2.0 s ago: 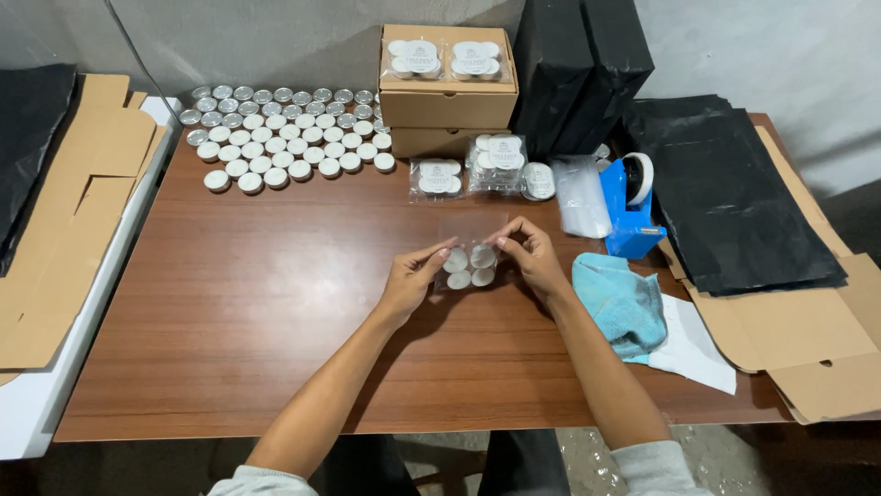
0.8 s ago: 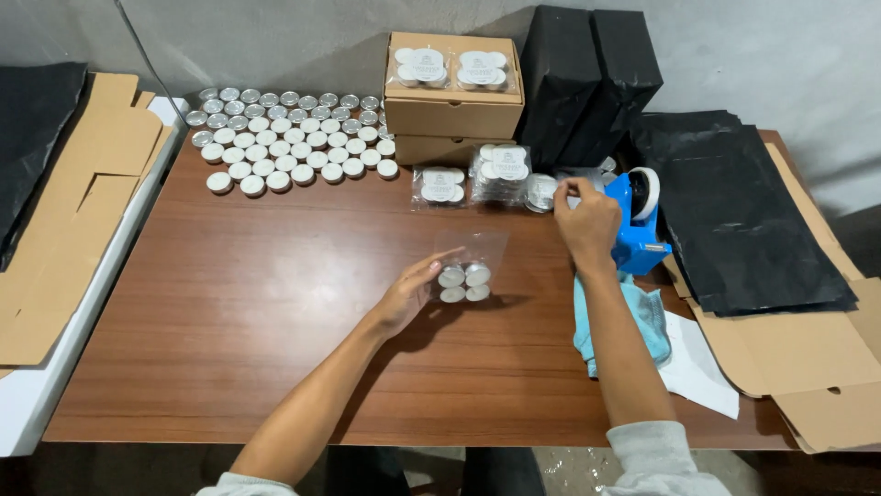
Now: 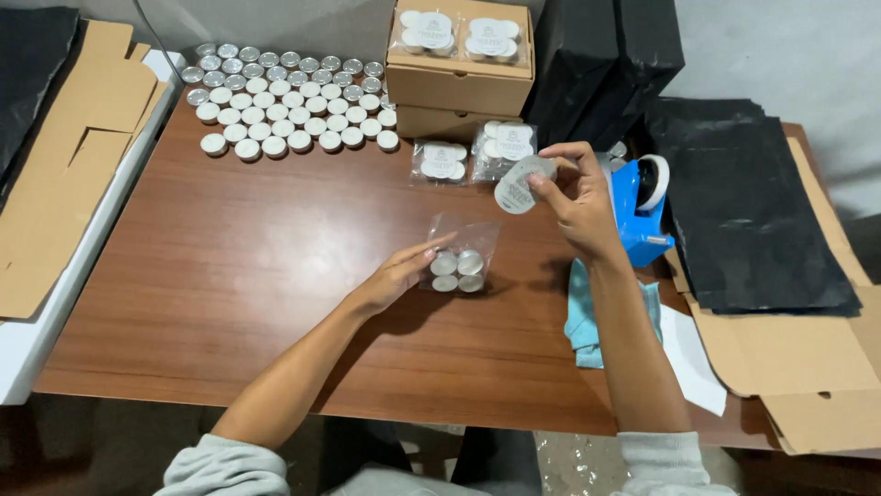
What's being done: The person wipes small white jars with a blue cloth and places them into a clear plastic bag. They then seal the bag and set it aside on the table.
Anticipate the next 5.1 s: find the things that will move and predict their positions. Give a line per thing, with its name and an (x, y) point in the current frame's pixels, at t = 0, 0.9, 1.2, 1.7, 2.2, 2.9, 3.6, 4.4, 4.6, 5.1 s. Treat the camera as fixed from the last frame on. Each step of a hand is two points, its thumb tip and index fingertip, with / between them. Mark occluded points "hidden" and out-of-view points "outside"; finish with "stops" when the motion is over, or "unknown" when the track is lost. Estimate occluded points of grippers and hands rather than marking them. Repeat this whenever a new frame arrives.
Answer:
clear plastic bag of four small white jars: (458, 267) (459, 274) (461, 269) (461, 269) (451, 261) (469, 252) (466, 257) (470, 262) (472, 261) (479, 261)
round white printed label: (523, 185) (468, 265) (467, 266) (464, 272) (451, 267) (468, 257) (466, 266) (468, 268) (469, 267) (476, 267)
left hand: (433, 251)/(453, 233) (445, 253)/(467, 245) (440, 251)/(466, 243) (442, 253)/(466, 243) (428, 239)/(457, 237) (441, 241)/(443, 234) (437, 244)/(435, 219) (441, 262)/(448, 250) (445, 260)/(448, 231) (453, 264)/(457, 246)
right hand: (529, 177)/(540, 152) (468, 259)/(453, 227) (466, 253)/(474, 247) (471, 253)/(472, 246) (495, 213)/(506, 198) (492, 239)/(489, 240) (490, 253)/(487, 242) (482, 266)/(488, 252) (481, 272)/(486, 253) (486, 275)/(486, 249)

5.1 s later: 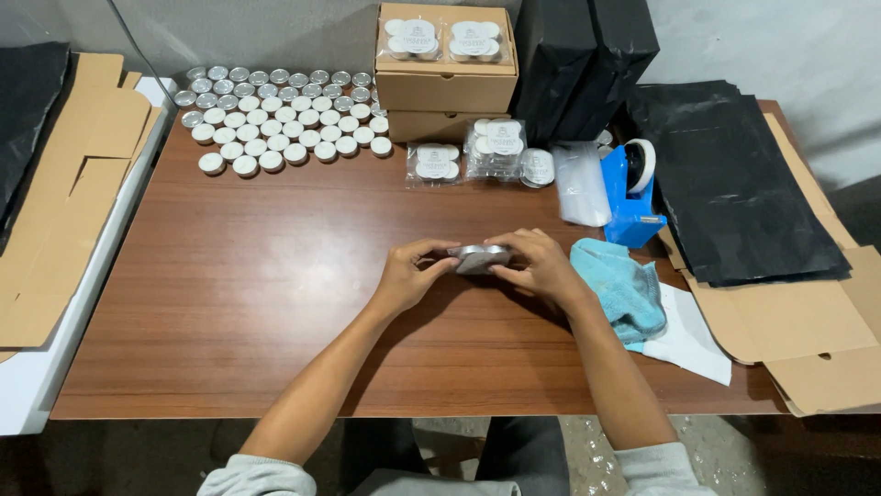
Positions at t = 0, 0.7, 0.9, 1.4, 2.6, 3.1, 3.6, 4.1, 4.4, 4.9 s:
clear plastic bag of four small white jars: (482, 258) (481, 261) (482, 268) (479, 267) (492, 285) (487, 288) (482, 285) (482, 285) (483, 267) (429, 187)
round white printed label: (479, 263) (481, 268) hidden hidden hidden hidden hidden hidden hidden (429, 186)
left hand: (456, 262)/(459, 245) (458, 270)/(455, 247) (458, 272)/(459, 260) (456, 275)/(454, 261) (476, 296)/(463, 291) (474, 294)/(463, 294) (474, 292)/(463, 293) (473, 292)/(465, 290) (462, 271)/(459, 265) (410, 190)/(407, 183)
right hand: (490, 270)/(487, 245) (500, 272)/(495, 250) (535, 245)/(539, 222) (647, 208)/(643, 211) (628, 230)/(622, 230) (496, 271)/(484, 264) (492, 278)/(483, 270) (500, 277)/(484, 262) (482, 292)/(481, 262) (506, 247)/(506, 226)

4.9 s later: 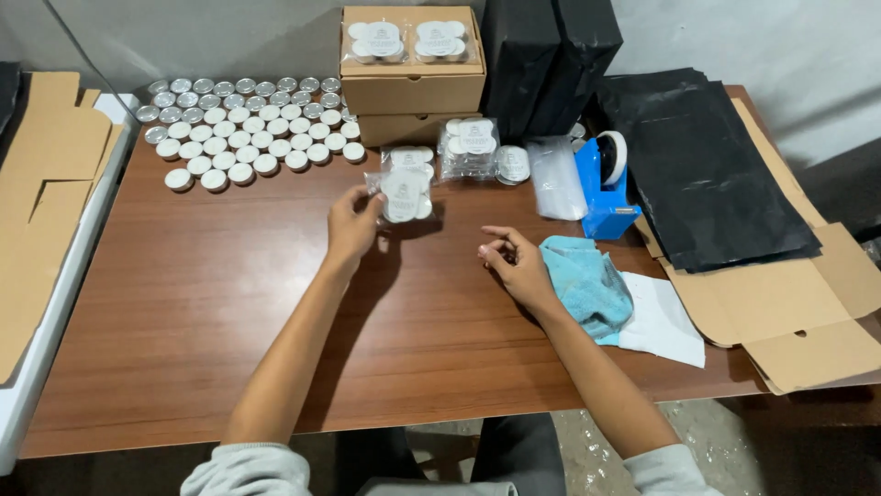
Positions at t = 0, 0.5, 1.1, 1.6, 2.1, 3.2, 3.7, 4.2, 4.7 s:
clear plastic bag of four small white jars: (403, 194) (414, 159) (406, 165) stops
round white printed label: (403, 193) (411, 158) stops
blue cloth with white end: (592, 291) (592, 291) (581, 297) (591, 301) (574, 298) (521, 303) (524, 299) stops
small round white jar: (296, 161) (296, 161) (296, 161) (296, 161) (296, 161) (437, 244) (445, 252) (450, 257) (452, 261)
left hand: (384, 198)/(381, 191) (393, 161)/(377, 161) (370, 255)/(354, 246) (367, 256)/(357, 253) (339, 231)/(326, 226) (440, 262)/(433, 233) (447, 266)/(439, 238) (453, 272)/(446, 245) (451, 275)/(449, 244)
right hand: (483, 250)/(483, 229) (472, 267)/(471, 244) (604, 295)/(634, 304) (634, 282)/(629, 299) (598, 269)/(593, 264) (467, 253)/(461, 232) (463, 263)/(454, 236) (460, 278)/(458, 245) (456, 278)/(455, 242)

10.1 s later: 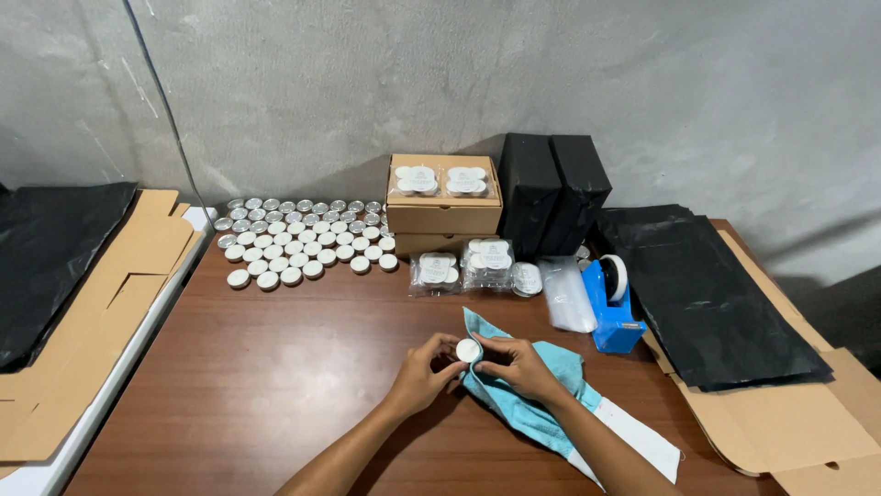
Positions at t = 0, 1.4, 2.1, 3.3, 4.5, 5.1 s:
left hand: (467, 365)/(461, 346) (461, 361)/(467, 339) (459, 361)/(457, 320) (459, 363)/(463, 338) (448, 358)/(465, 340) (461, 364)/(465, 341)

